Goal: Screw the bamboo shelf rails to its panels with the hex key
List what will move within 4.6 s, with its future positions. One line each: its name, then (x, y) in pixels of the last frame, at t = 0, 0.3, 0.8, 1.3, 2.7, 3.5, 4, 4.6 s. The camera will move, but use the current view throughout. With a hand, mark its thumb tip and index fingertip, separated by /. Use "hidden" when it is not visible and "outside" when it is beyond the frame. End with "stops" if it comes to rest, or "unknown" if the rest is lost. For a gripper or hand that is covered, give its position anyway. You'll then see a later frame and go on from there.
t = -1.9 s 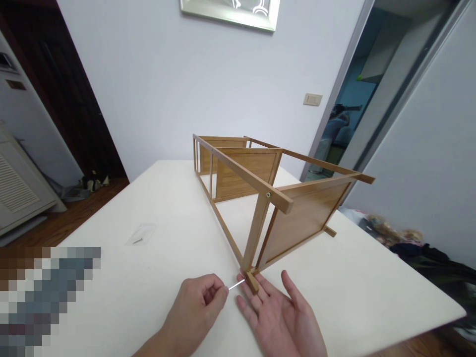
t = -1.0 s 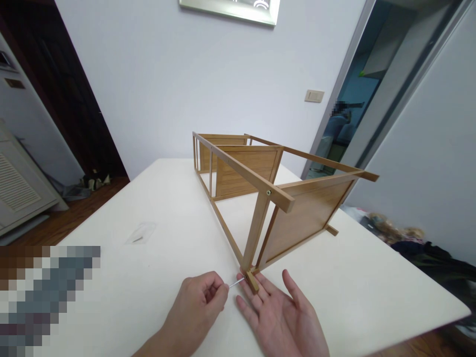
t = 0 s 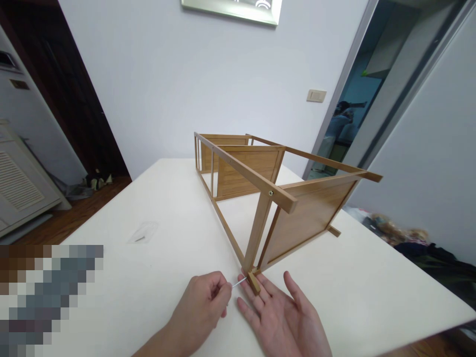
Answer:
left hand: (230, 282)/(224, 302) (229, 284)/(223, 300) (233, 283)/(227, 301) (235, 282)/(228, 301) (225, 286)/(230, 279) (228, 294)/(228, 297) (231, 288)/(227, 290) (222, 295)/(230, 294)

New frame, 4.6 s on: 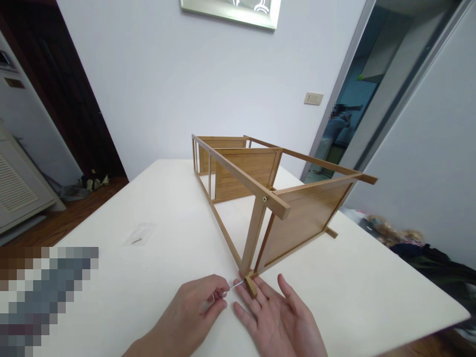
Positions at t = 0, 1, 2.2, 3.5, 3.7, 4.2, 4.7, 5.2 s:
left hand: (219, 298)/(227, 296) (227, 281)/(224, 298) (221, 291)/(228, 296) (233, 288)/(221, 290) (235, 305)/(220, 292) (223, 300)/(227, 300) (225, 277)/(224, 292) (231, 282)/(228, 300)

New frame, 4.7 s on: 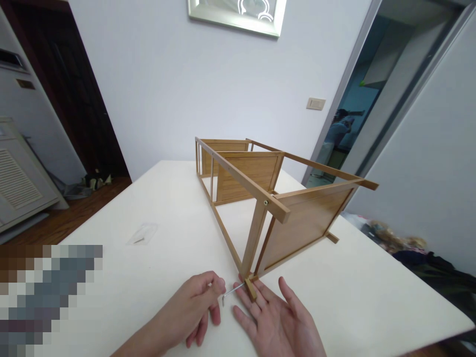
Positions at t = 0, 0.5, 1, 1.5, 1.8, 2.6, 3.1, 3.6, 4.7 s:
left hand: (226, 279)/(224, 294) (232, 284)/(228, 302) (235, 293)/(224, 304) (236, 293)/(228, 300) (236, 293)/(226, 297) (234, 287)/(225, 289) (226, 291)/(224, 290) (226, 292)/(227, 299) (221, 292)/(220, 306)
right hand: (277, 277)/(260, 279) (277, 276)/(258, 279) (278, 277)/(258, 278) (279, 277)/(258, 278) (278, 277)/(258, 278) (278, 276)/(259, 280) (277, 278)/(258, 280) (277, 278)/(257, 279) (252, 302)/(247, 282)

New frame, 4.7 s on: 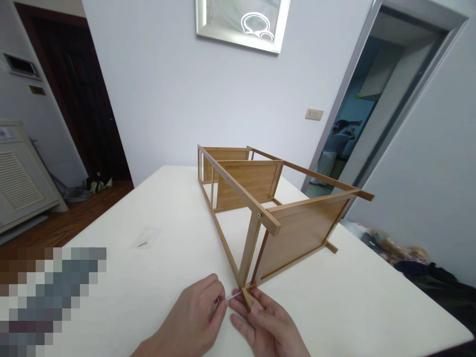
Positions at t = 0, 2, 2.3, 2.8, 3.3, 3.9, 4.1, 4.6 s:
silver hex key: (232, 297) (215, 260) (213, 254) (210, 182) (215, 178) (207, 201) stops
three-tier bamboo shelf: (264, 215) (272, 216) (284, 212) (284, 212) (270, 189) (262, 194) stops
left hand: (222, 297)/(221, 310) (211, 260)/(202, 278) (202, 255)/(204, 274) (197, 169)/(204, 181) (207, 168)/(201, 185) (197, 201)/(194, 211) stops
right hand: (252, 306)/(247, 287) (277, 281)/(270, 281) (275, 242)/(294, 222) (238, 206)/(227, 189) (231, 216)/(220, 198) (241, 208)/(231, 188) (246, 206)/(234, 188) (229, 198)/(214, 190)

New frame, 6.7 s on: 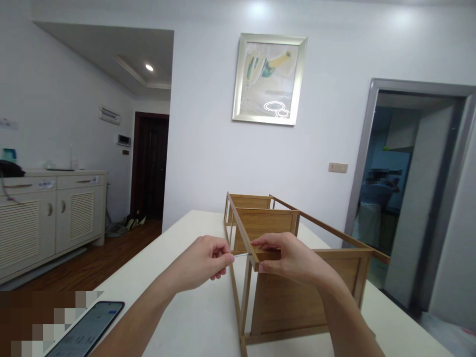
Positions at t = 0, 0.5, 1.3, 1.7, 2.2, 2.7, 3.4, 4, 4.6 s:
left hand: (233, 257)/(229, 266) (235, 258)/(230, 265) (234, 256)/(231, 265) (234, 255)/(231, 260) (236, 258)/(232, 263) (237, 258)/(233, 256) (233, 250)/(225, 267) (234, 256)/(227, 268) unknown
right hand: (257, 267)/(250, 250) (258, 280)/(250, 249) (256, 274)/(250, 249) (256, 275)/(251, 248) (255, 275)/(250, 247) (260, 277)/(252, 245) (263, 253)/(259, 257) stops

